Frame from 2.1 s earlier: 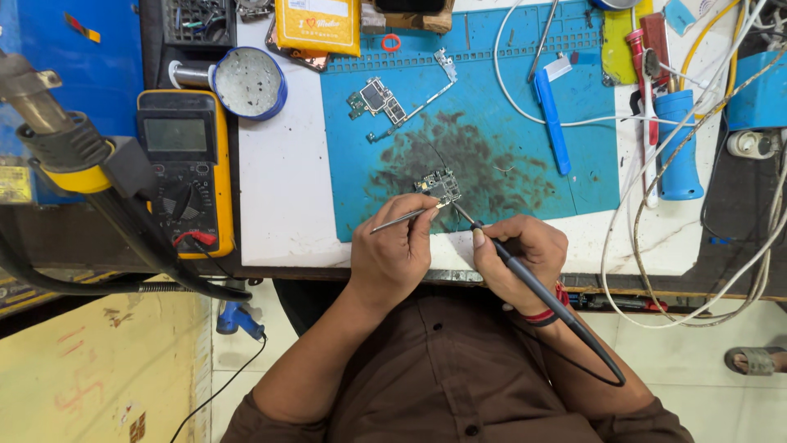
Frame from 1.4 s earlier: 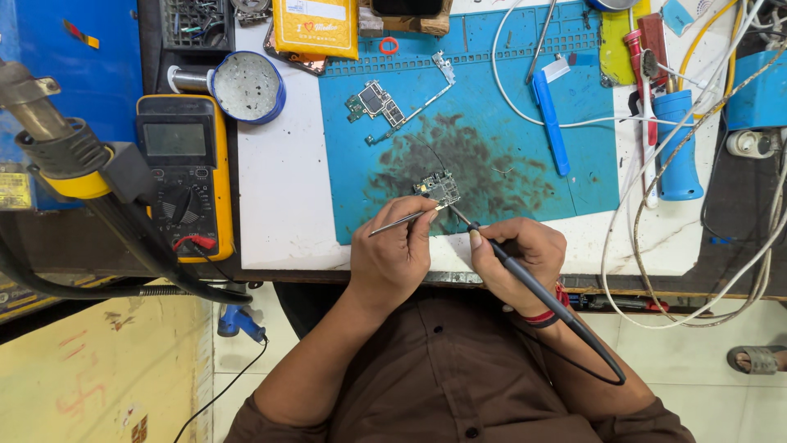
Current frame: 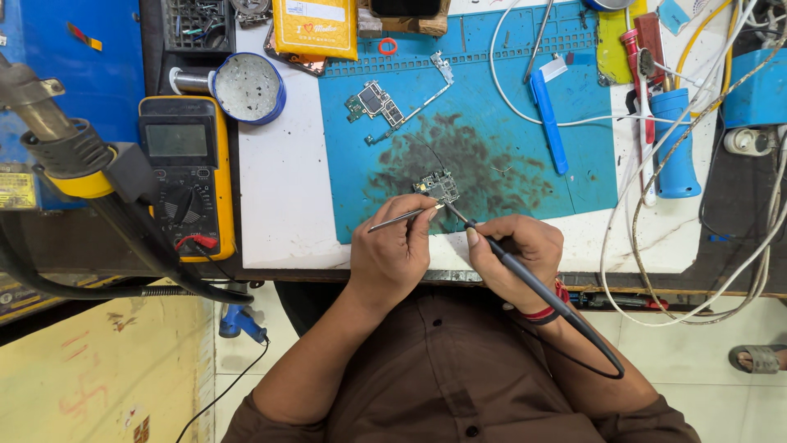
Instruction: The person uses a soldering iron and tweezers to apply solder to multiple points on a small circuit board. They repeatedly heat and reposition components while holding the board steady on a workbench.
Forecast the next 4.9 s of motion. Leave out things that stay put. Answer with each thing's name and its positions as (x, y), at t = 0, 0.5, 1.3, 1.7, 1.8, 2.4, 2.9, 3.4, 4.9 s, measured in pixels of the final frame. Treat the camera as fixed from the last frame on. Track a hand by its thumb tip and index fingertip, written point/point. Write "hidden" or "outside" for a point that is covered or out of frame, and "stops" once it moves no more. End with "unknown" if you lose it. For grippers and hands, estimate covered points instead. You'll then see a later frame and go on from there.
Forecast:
black soldering iron: (521, 273) (521, 272) (522, 273) (521, 275) (522, 277) (519, 275) (517, 267) (479, 243) (532, 263)
metal tweezers: (401, 219) (398, 219) (397, 218) (402, 221) (403, 221) (402, 219) (400, 211) (374, 175) (391, 217)
left hand: (431, 209)/(429, 204) (429, 209)/(426, 203) (431, 209)/(427, 203) (432, 212)/(430, 209) (433, 212)/(430, 209) (432, 211)/(428, 208) (430, 206)/(426, 206) (403, 179)/(410, 180) (422, 211)/(418, 204)
right hand: (475, 230)/(483, 228) (472, 230)/(480, 229) (472, 235)/(486, 232) (469, 236)/(482, 232) (469, 236)/(482, 232) (469, 234)/(480, 230) (473, 228)/(483, 217) (454, 211)/(457, 186) (481, 226)/(487, 225)

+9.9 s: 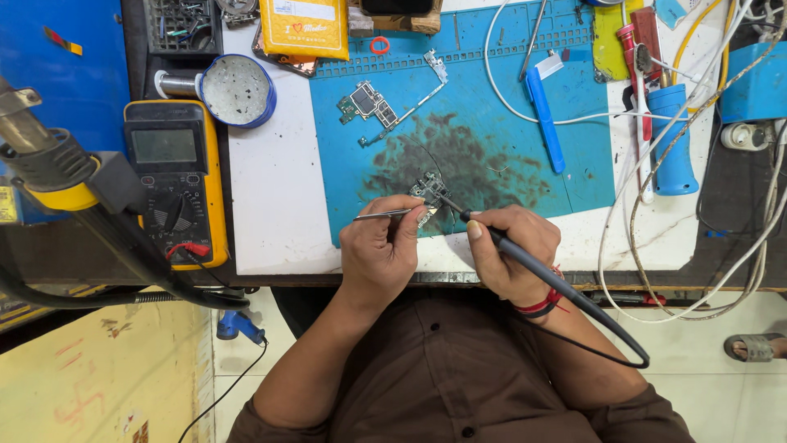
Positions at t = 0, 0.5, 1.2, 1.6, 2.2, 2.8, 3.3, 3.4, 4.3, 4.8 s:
black soldering iron: (526, 258) (525, 259) (525, 259) (526, 260) (522, 265) (539, 325) (278, 402) (195, 427) (451, 208) (462, 218)
metal tweezers: (390, 214) (390, 214) (390, 214) (389, 215) (389, 214) (319, 211) (282, 254) (282, 250) (202, 116) (168, 127)
small rectangular circuit board: (427, 194) (427, 194) (427, 196) (427, 194) (427, 194) (417, 188) (417, 188) (417, 188) (414, 187) (409, 191)
left hand: (422, 208)/(416, 202) (422, 208)/(416, 203) (422, 208)/(416, 203) (422, 209)/(416, 203) (421, 208)/(417, 202) (342, 208)/(342, 196) (302, 244)/(300, 237) (298, 239)/(299, 232) (230, 98)/(217, 86) (200, 99)/(189, 95)
right hand: (471, 220)/(478, 219) (472, 221)/(480, 219) (471, 222)/(480, 220) (470, 223)/(478, 221) (470, 226)/(475, 222) (534, 389)/(536, 314) outside outside (415, 215)/(433, 163) (427, 210)/(446, 166)

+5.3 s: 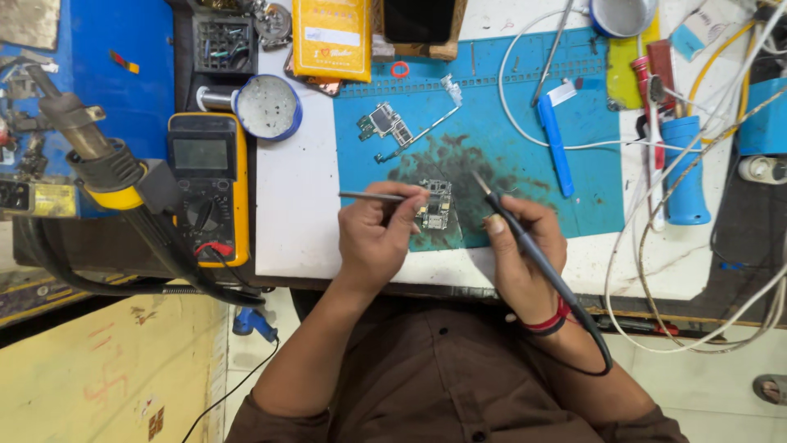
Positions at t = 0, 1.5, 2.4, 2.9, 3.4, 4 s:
black soldering iron: (526, 242) (526, 269) stops
metal tweezers: (384, 197) (398, 213) stops
left hand: (415, 195)/(413, 189) (433, 207)/(428, 198) stops
right hand: (496, 222)/(507, 202) (482, 236)/(489, 230) stops

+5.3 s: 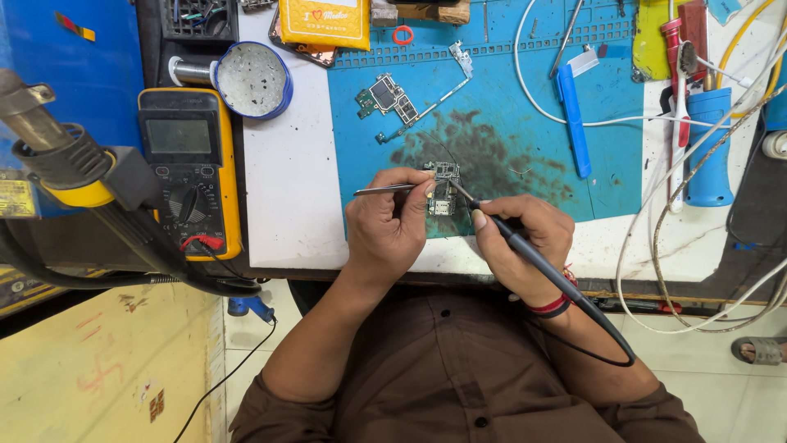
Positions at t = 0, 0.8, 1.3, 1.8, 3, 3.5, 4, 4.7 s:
black soldering iron: (526, 250) (541, 251) (536, 252) (535, 252) (535, 252) (535, 251) (538, 251) (543, 254)

